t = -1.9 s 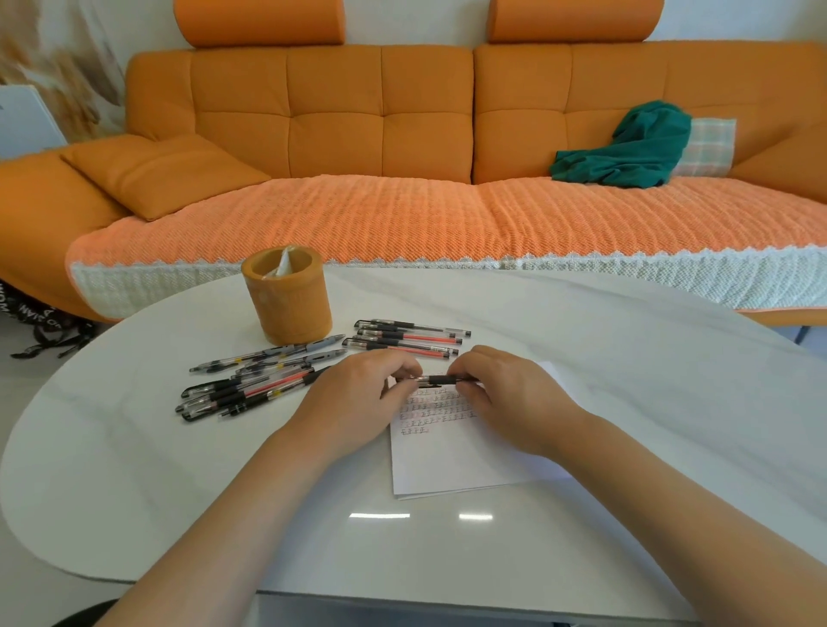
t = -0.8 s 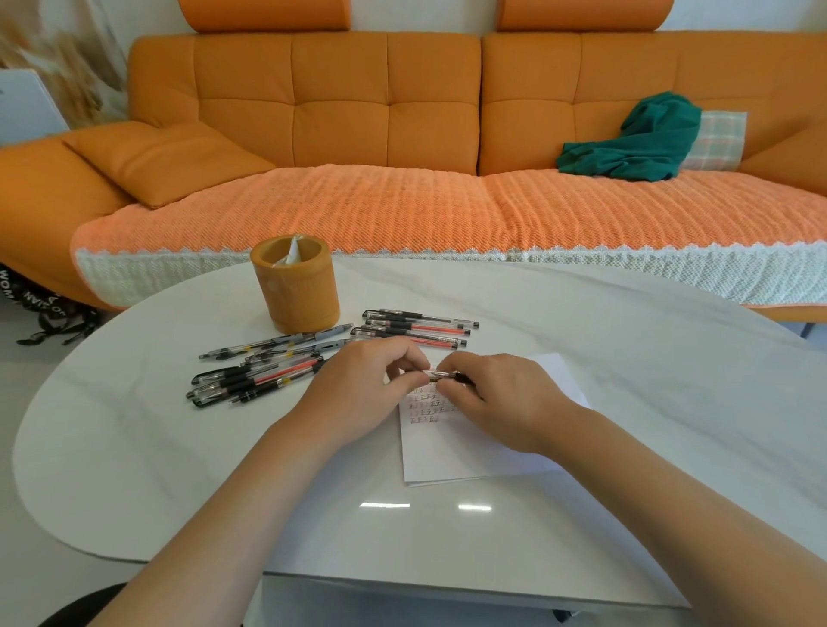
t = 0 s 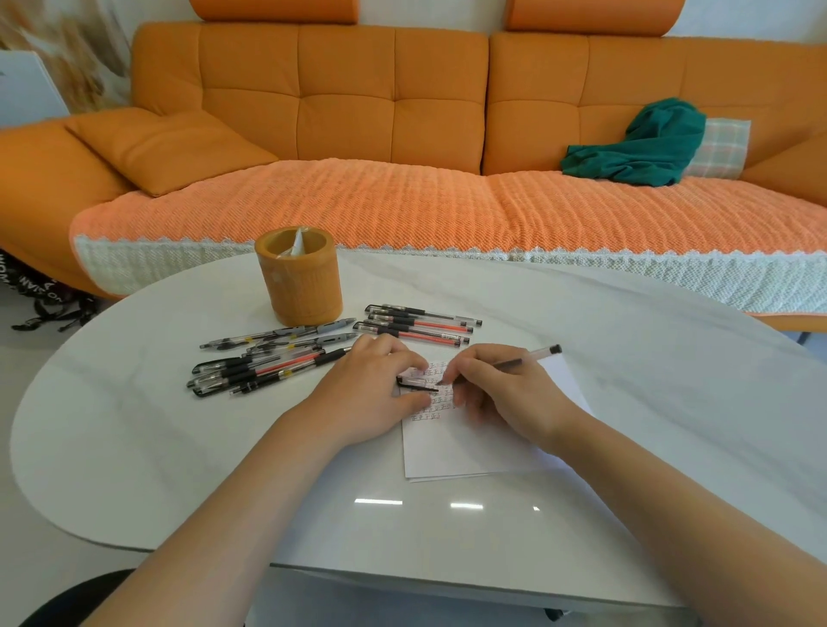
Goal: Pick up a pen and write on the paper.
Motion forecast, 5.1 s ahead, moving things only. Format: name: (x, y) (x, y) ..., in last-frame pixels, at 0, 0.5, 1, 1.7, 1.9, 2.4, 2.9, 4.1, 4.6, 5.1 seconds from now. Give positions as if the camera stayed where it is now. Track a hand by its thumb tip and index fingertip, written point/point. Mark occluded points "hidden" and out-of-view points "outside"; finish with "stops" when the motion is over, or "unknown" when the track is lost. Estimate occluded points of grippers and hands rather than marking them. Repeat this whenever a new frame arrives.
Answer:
clear gel pen with black grip: (507, 365) (505, 383) (506, 391) (508, 392) (509, 392) (509, 391) (510, 393) (483, 361) (467, 376) (474, 397)
clear pen cap with black clip: (416, 385) (419, 386) (420, 387) (419, 387) (419, 387) (420, 387) (419, 387) (424, 378) (434, 380) (459, 403)
left hand: (434, 393)/(432, 360) (440, 395)/(431, 352) (442, 397)/(431, 352) (441, 396)/(429, 351) (441, 397)/(430, 351) (442, 397)/(430, 350) (442, 397)/(430, 351) (418, 373)/(418, 366) (432, 378)/(431, 373) (455, 399)/(452, 403)
right hand: (461, 364)/(448, 379) (456, 404)/(464, 401) (455, 408)/(470, 409) (457, 409)/(471, 406) (456, 408)/(472, 408) (457, 410)/(473, 408) (453, 412)/(469, 411) (470, 358)/(455, 345) (464, 375)/(440, 369) (432, 409)/(498, 401)

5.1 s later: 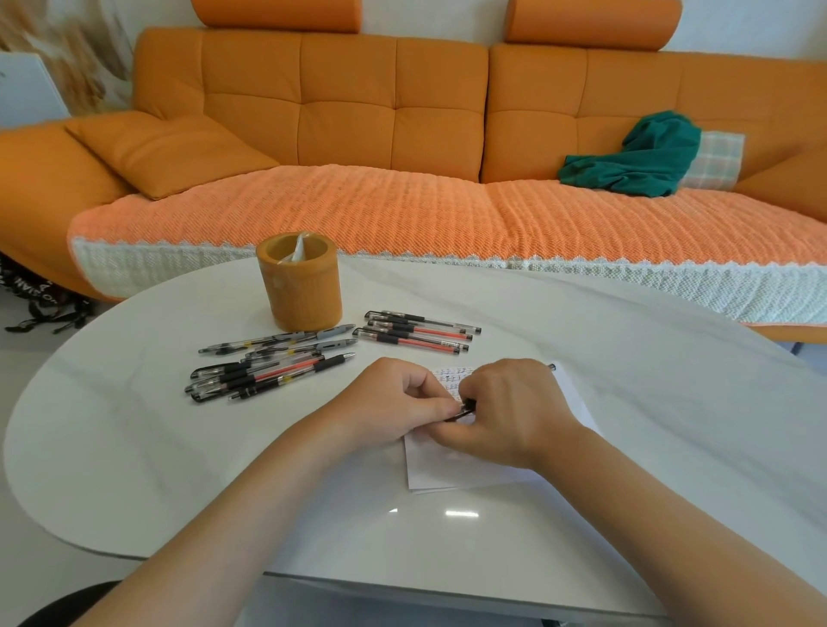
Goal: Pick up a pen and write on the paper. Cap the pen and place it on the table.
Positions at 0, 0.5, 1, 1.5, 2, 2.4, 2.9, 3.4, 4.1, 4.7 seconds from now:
clear gel pen with black grip: (473, 405) (438, 378) (417, 359) (407, 339) (421, 341) stops
clear pen cap with black clip: (459, 411) (415, 374) (381, 356) (376, 339) (381, 336) (381, 336) (381, 336) (381, 336) hidden hidden
black retractable pen: (293, 376) (293, 376) (303, 368) (295, 391) (347, 364) (420, 375) (456, 377) (487, 406) (492, 394) (536, 369)
left hand: (455, 407)/(452, 411) (408, 359)/(412, 361) (320, 375)/(328, 353) (319, 374)/(329, 369) (369, 356)/(379, 352) (422, 372)/(424, 362) (444, 379)/(447, 375) (440, 393)/(429, 378) (445, 400)/(434, 363) (444, 403)/(433, 364)
right hand: (432, 417)/(498, 409) (448, 382)/(421, 365) (419, 358)/(405, 349) (408, 338)/(406, 331) (426, 347)/(402, 329) (457, 368)/(451, 369) (478, 383)/(464, 362) (443, 413)/(503, 416) (494, 386)/(475, 360) (472, 367)/(474, 368)

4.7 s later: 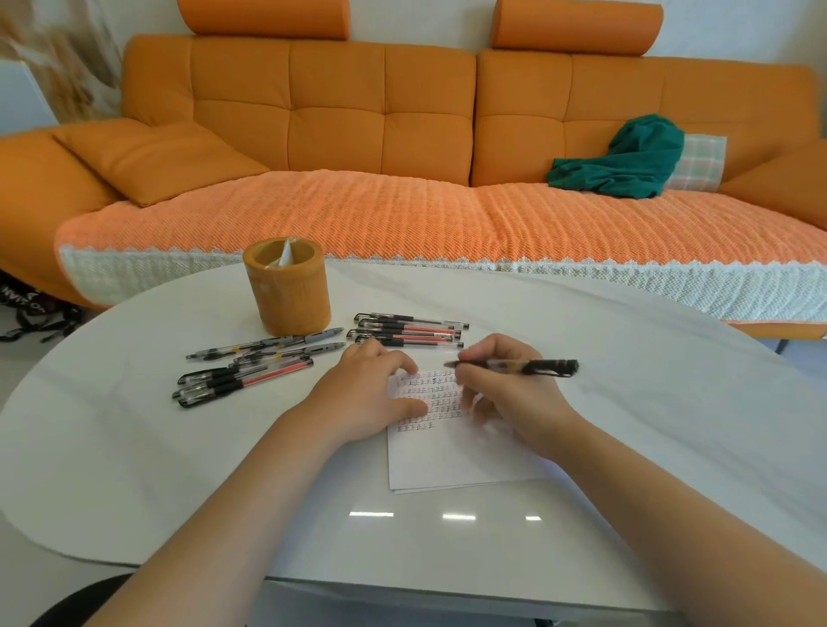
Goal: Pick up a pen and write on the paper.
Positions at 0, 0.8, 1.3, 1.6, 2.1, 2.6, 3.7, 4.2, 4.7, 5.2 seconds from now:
black retractable pen: (514, 367) (492, 389) (493, 392) (489, 401) (492, 396) (491, 399) (503, 383) (467, 375) (439, 384) (383, 357)
left hand: (431, 404)/(421, 365) (437, 406)/(421, 365) (437, 407)/(418, 365) (437, 409)/(419, 365) (436, 408)/(419, 365) (436, 406)/(418, 365) (437, 408)/(418, 366) (419, 399)/(419, 366) (418, 431)/(415, 369) (290, 358)/(299, 348)
right hand: (457, 368)/(460, 369) (447, 412)/(461, 415) (446, 411)/(463, 415) (443, 417)/(460, 417) (444, 416)/(461, 419) (443, 417)/(460, 420) (448, 395)/(459, 396) (468, 374)/(448, 362) (419, 378)/(473, 399) (406, 351)/(396, 344)

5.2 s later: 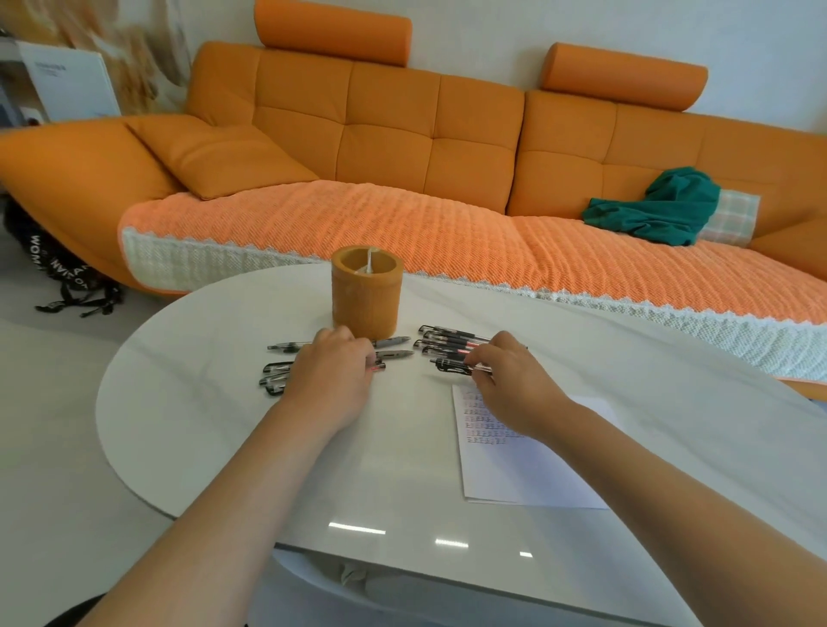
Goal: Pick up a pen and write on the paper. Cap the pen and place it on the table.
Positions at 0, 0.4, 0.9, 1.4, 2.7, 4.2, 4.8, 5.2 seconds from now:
black retractable pen: (468, 368) (446, 360) (487, 361) stops
gray translucent retractable pen: (385, 354) (385, 354) (369, 352) (381, 333) (528, 428) (581, 415) stops
left hand: (373, 359)/(378, 351) (351, 354)/(361, 339) (353, 358)/(361, 339) (362, 334)/(367, 311) (497, 407)/(496, 397) (508, 424)/(501, 394) stops
right hand: (478, 365)/(465, 358) (469, 354)/(452, 354) (388, 349)/(383, 338) (412, 328)/(410, 330) (497, 447)/(536, 436) (521, 431)/(536, 433) stops

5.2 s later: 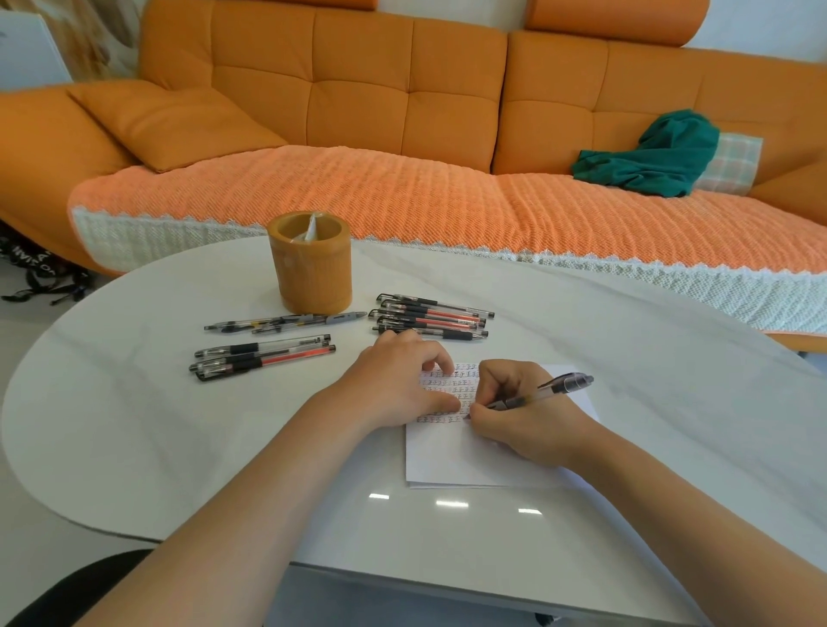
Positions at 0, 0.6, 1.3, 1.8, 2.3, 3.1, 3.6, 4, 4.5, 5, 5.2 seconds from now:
gray translucent retractable pen: (534, 394) (534, 394) (552, 376) (542, 365) (496, 364) (385, 344) (406, 338) stops
gray translucent retractable pen: (310, 321) (310, 321) (310, 321) (310, 321) (310, 321) (308, 321) (300, 320) (299, 324) (335, 310) (464, 379) (485, 383)
left hand: (464, 402)/(456, 368) (464, 401)/(457, 367) (466, 402)/(456, 367) (460, 396)/(456, 367) (447, 393)/(450, 365) (294, 323)/(302, 302) (263, 323)/(281, 319) (267, 326)/(282, 316) (307, 304)/(315, 299) (428, 354)/(434, 356) (450, 367)/(451, 364)
right hand: (474, 411)/(494, 412) (473, 413)/(491, 416) (487, 388)/(500, 390) (523, 358)/(492, 346) (471, 358)/(519, 374) (425, 337)/(401, 327) (371, 321)/(353, 305) (332, 317)/(327, 308) (380, 303)/(368, 300) (434, 384)/(493, 396) (453, 383)/(512, 400)

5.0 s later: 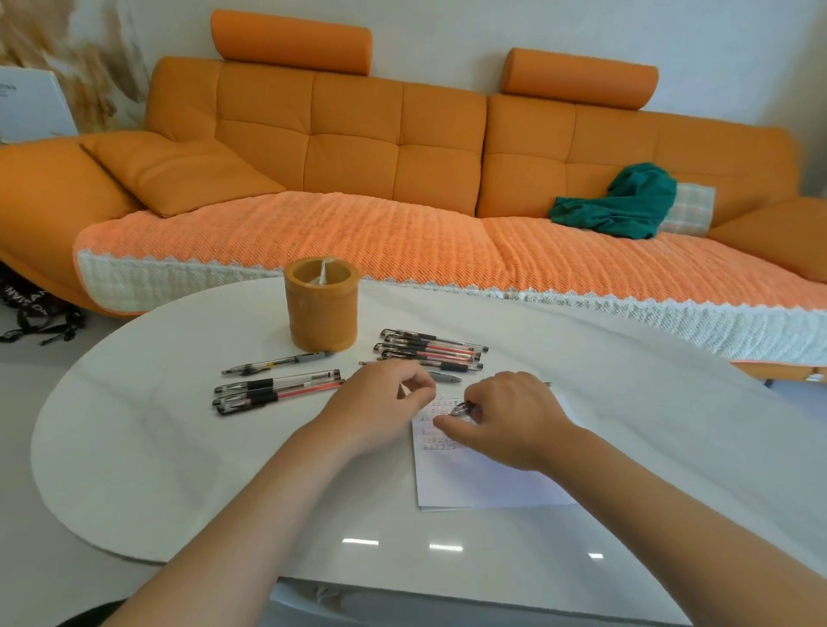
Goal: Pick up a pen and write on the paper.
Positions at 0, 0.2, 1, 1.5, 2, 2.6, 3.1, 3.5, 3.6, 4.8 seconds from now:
gray translucent retractable pen: (468, 407) (486, 411) (522, 410) (544, 379) (533, 416) (529, 426) (531, 429) (532, 425) (533, 424) (523, 387)
left hand: (434, 385)/(439, 388) (453, 398)/(453, 395) (468, 420)/(456, 407) (467, 420)/(457, 404) (468, 423)/(461, 395) (474, 425)/(460, 396) (473, 424)/(462, 394) (473, 424)/(463, 394) (473, 423)/(463, 394) (462, 426)/(462, 393)
right hand: (440, 413)/(493, 423) (457, 412)/(510, 426) (530, 392)/(496, 360) (503, 370)/(493, 371) (487, 435)/(496, 435) (481, 440)/(497, 439) (482, 442)/(498, 441) (483, 440)/(500, 439) (482, 440)/(499, 441) (518, 379)/(483, 365)

